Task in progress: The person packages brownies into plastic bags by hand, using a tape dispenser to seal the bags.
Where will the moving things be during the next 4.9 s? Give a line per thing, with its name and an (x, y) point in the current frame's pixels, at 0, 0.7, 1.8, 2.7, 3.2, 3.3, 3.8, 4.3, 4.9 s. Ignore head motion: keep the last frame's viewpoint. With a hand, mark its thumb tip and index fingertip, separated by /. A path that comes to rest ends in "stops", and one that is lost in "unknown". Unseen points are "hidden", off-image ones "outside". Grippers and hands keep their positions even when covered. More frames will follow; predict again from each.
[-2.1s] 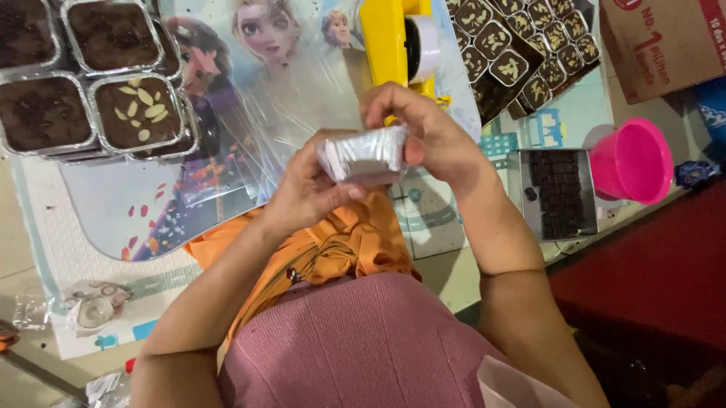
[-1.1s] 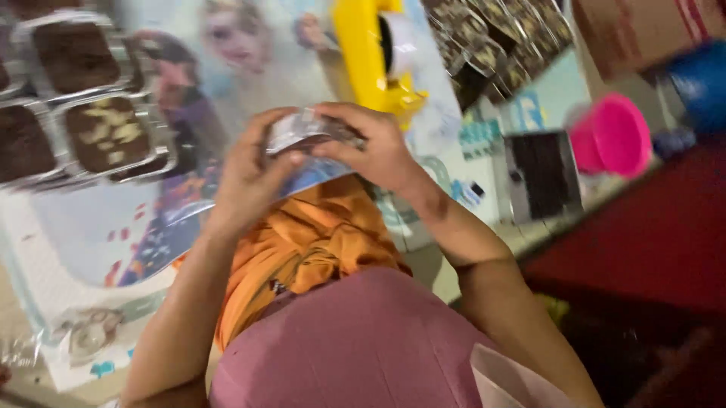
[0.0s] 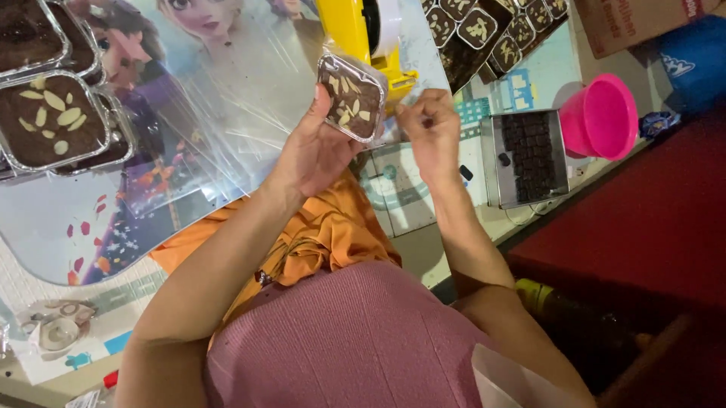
wrapped almond brownie in foil tray: (351, 97) (338, 155) (330, 158) (287, 185) (250, 163) (256, 172) (217, 36) outside outside
left hand: (319, 89)/(359, 81) (344, 175)/(341, 124) (320, 173)/(318, 126) (273, 176)/(286, 141) (211, 143)/(206, 111) (225, 144)/(205, 112) (227, 139)/(215, 104) (167, 171)/(112, 163) (43, 141)/outside
right hand: (399, 111)/(409, 128) (353, 150)/(385, 145) (355, 133)/(371, 134) (342, 125)/(300, 153) (279, 206)/(246, 137) (277, 195)/(229, 154) (222, 79)/outside outside (57, 120)/outside

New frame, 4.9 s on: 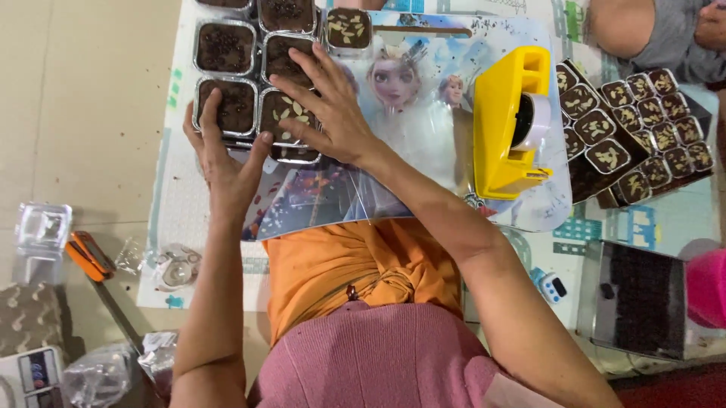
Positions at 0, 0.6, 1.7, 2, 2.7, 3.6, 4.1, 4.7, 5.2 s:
almond brownie in foil tray: (289, 116) (289, 116) (315, 116) (388, 31) hidden hidden hidden hidden hidden
chocolate chip brownie in foil tray: (289, 59) (289, 59) (289, 59) (289, 59) (289, 59) (347, 15) (350, 23) stops
chocolate chip brownie in foil tray: (223, 48) (223, 48) (223, 48) (223, 48) (223, 48) (223, 48) (223, 48) (255, 63) (271, 60)
chocolate chip brownie in foil tray: (226, 107) (226, 107) (226, 107) (226, 107) (226, 107) (226, 102) (225, 107) (234, 113) (245, 121)
left hand: (269, 134)/(217, 94) (287, 153)/(170, 119) (276, 149)/(192, 124) (275, 144)/(188, 121) (285, 138)/(206, 84) (267, 118)/(209, 85) (249, 124)/(214, 85) (252, 135)/(228, 95) (267, 147)/(238, 99)
right hand: (282, 124)/(273, 82) (310, 93)/(331, 42) (308, 146)/(322, 114) (371, 33)/(395, 15) (314, 86)/(317, 31) (341, 43)/outside (354, 33)/outside (269, 115)/(252, 77) (279, 95)/(277, 85)

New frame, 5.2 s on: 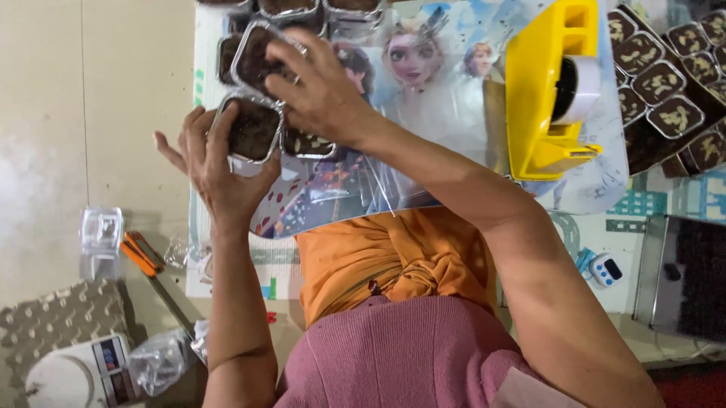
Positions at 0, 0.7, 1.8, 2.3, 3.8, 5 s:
chocolate chip brownie in foil tray: (354, 3) (354, 3) (354, 3) (354, 3) (354, 3) outside
chocolate chip brownie in foil tray: (268, 60) (289, 59) (359, 54) (350, 60) hidden hidden
chocolate chip brownie in foil tray: (250, 128) (265, 138) (270, 131) (295, 142) (373, 55) (349, 62)
left hand: (277, 151)/(239, 107) (292, 161)/(253, 121) (301, 158)/(255, 123) (329, 163)/(285, 131) (302, 173)/(218, 99) (310, 152)/(214, 120)
right hand: (283, 95)/(278, 85) (296, 104)/(300, 81) (348, 81)/(363, 59) (309, 121)/(303, 108) (379, 44)/(393, 40) (320, 11)/outside

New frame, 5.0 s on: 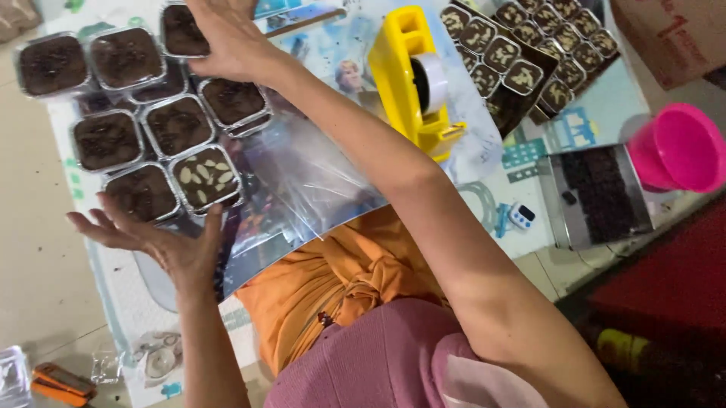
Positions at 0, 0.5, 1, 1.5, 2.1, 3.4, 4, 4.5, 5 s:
chocolate chip brownie in foil tray: (185, 31) (265, 20) (271, 37) (269, 37) (263, 37) hidden hidden hidden hidden
chocolate chip brownie in foil tray: (126, 57) (126, 57) (126, 57) (126, 57) (121, 69) (223, 78) (268, 32) (252, 45) (252, 45)
chocolate chip brownie in foil tray: (53, 65) (53, 65) (53, 65) (53, 65) (53, 65) (53, 65) (53, 65) (97, 147) (134, 219)
left hand: (224, 200)/(100, 198) (218, 210)/(110, 198) (225, 206)/(120, 198) (226, 204)/(117, 198) (229, 204)/(117, 199) (162, 167)/(60, 127) (219, 224)/(121, 177) unknown
right hand: (196, 62)/outside (262, 32)/(275, 22) (279, 53)/(280, 35) (287, 67)/(267, 11) (164, 90)/(122, 25) (234, 101)/(221, 41) (291, 64)/(265, 4) (299, 375)/(264, 357) (363, 368)/(336, 387)

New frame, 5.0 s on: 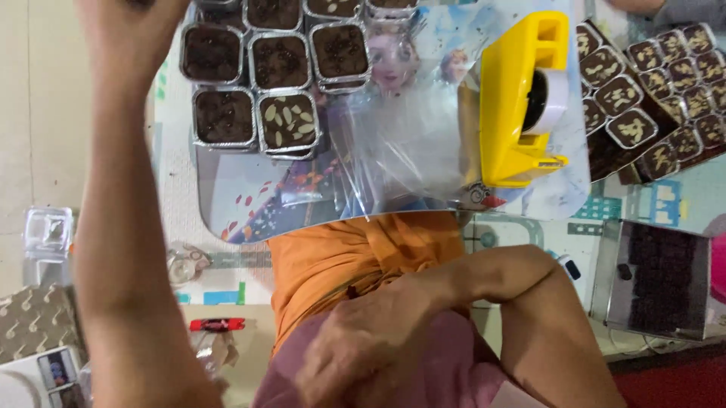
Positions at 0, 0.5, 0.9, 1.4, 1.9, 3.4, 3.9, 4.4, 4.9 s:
chocolate chip brownie in foil tray: (211, 146) (219, 205) (231, 180) stops
clear plastic bag: hidden hidden hidden (405, 132) (405, 132) (427, 104) (404, 162) (404, 152) (370, 129)
right hand: (400, 358)/(371, 366) (327, 245)/(308, 213) (388, 132)/(413, 93) (425, 112)/(430, 87) outside (482, 130)/(500, 100) (440, 146)/(449, 142) (618, 150)/(634, 135) (583, 133)/(591, 144)

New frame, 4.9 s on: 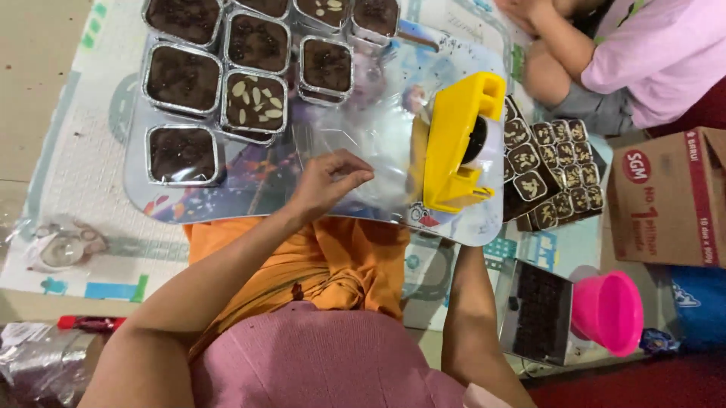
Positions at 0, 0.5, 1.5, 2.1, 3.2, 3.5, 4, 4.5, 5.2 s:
clear plastic bag: (346, 142) (342, 137) (340, 114) (332, 121) (349, 128) (354, 141) (363, 145) (366, 159) (374, 166)
almond brownie in foil tray: hidden hidden (446, 169) (434, 155) (402, 166) (391, 163) (385, 153) (389, 181) (372, 173)
left hand: (370, 178)/(369, 171) (367, 169)/(368, 162) (356, 127)/(358, 137) (346, 131)/(355, 140) (377, 177)/(372, 119) (370, 175)/(361, 127) (365, 165)/(352, 109) (380, 225)/(382, 132) (347, 204)/(340, 193)
right hand: (484, 186)/(488, 195) (494, 194)/(494, 203) (474, 182)/(484, 196) (461, 172)/(467, 193) (434, 170)/(442, 180) (425, 168)/(435, 165) (393, 197)/(423, 156) (396, 196)/(423, 165) (390, 192)/(395, 193)

